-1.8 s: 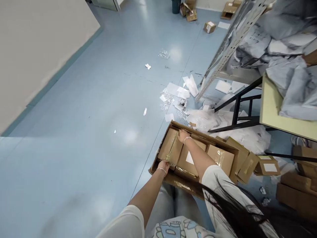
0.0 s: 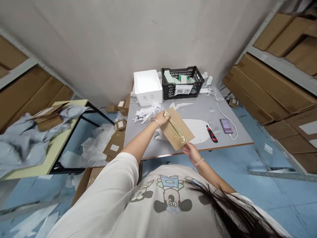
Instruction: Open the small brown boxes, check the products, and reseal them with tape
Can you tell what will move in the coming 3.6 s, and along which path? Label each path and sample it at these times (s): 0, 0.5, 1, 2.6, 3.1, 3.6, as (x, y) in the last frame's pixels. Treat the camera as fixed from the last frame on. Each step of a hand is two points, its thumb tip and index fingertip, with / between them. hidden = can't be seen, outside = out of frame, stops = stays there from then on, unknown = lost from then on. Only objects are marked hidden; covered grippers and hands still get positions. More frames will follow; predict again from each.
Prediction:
small brown taped box: (176, 129) (189, 123) stops
small brown taped box with white label: (97, 205) (97, 205) (97, 205) (112, 196) (91, 225) (74, 189)
left hand: (170, 117)/(166, 115) (191, 122)/(186, 111) (151, 127)/(151, 123) (115, 209)/(114, 209) unknown
right hand: (185, 141)/(185, 144) (192, 138)/(192, 139) (167, 133)/(165, 133) (91, 208)/(94, 199) (71, 211)/(80, 207) unknown

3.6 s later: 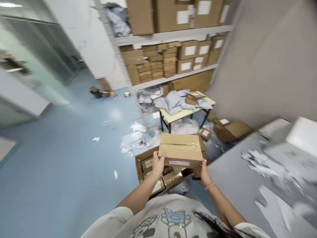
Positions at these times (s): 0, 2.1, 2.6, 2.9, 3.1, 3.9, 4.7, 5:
small brown taped box with white label: (181, 150) (297, 228) (297, 228) (297, 228) (297, 228) (297, 228) (297, 228) (295, 222)
slightly larger brown taped box: (178, 155) (178, 155) (178, 155) (178, 157) (178, 157) (221, 167) (259, 183) (276, 187)

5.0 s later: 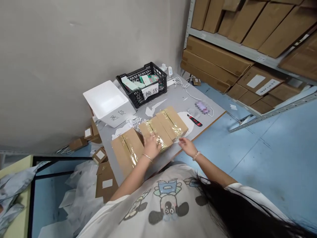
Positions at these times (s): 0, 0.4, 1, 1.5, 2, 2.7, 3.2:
small brown taped box: (172, 123) (172, 122) (171, 122) (170, 122) (171, 122) (183, 116) (181, 118)
left hand: (159, 143)/(156, 134) (168, 132)/(164, 126) (167, 129)/(163, 125) (162, 135)/(154, 126) (166, 127)/(161, 122) (181, 120)/(176, 119) (180, 121)/(175, 120)
right hand: (178, 143)/(177, 140) (182, 125)/(187, 121) (181, 125)/(177, 122) (180, 125)/(177, 123) (179, 123)/(177, 121) (192, 114)/(187, 112) (196, 123)/(196, 121)

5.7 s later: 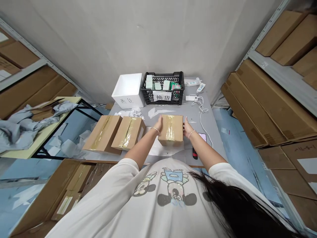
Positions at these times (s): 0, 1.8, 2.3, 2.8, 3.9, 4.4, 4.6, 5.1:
left hand: (160, 115)/(166, 122) (156, 127)/(156, 129) (158, 115)/(161, 121) (161, 129)/(159, 129) (152, 132)/(153, 134) (155, 136)/(153, 137) stops
right hand: (187, 116)/(179, 124) (176, 131)/(177, 128) (179, 118)/(173, 126) (175, 129)/(177, 127) unknown

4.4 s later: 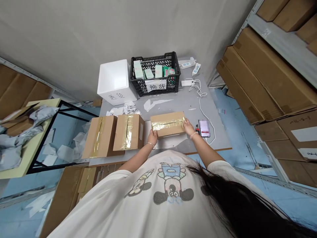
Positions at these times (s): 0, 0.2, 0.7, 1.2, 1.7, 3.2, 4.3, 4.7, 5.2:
red and black utility knife: (198, 130) (198, 130) (198, 130) (198, 130) (203, 128) (195, 125) stops
left hand: (157, 131)/(156, 133) (157, 130)/(156, 132) (156, 130)/(156, 132) (156, 130)/(155, 131) (155, 131)/(153, 131) (183, 137)/(181, 116) stops
right hand: (182, 121)/(183, 119) (188, 121)/(186, 119) (199, 134)/(201, 128) (195, 134)/(197, 130) (198, 130)/(200, 129) (192, 126)/(190, 126) stops

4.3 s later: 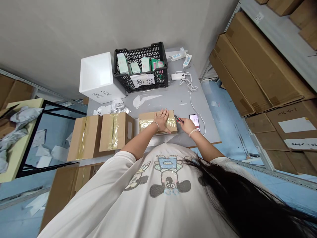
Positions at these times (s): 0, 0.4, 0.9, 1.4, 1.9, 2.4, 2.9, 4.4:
red and black utility knife: (180, 120) (179, 121) (181, 122) (183, 127) (181, 123) (179, 120) (182, 121) (161, 124)
left hand: (171, 133)/(169, 111) (171, 133)/(169, 111) (171, 133)/(169, 111) (171, 134)/(169, 110) (171, 134)/(169, 111) (171, 134)/(169, 111) (171, 134)/(169, 111) (144, 128)/(140, 125)
right hand: (179, 122)/(178, 120) (179, 122)/(178, 121) (181, 124)/(179, 122) (182, 129)/(180, 126) (180, 123)/(179, 120) (179, 122)/(178, 120) (181, 123)/(179, 121) (164, 126)/(164, 124)

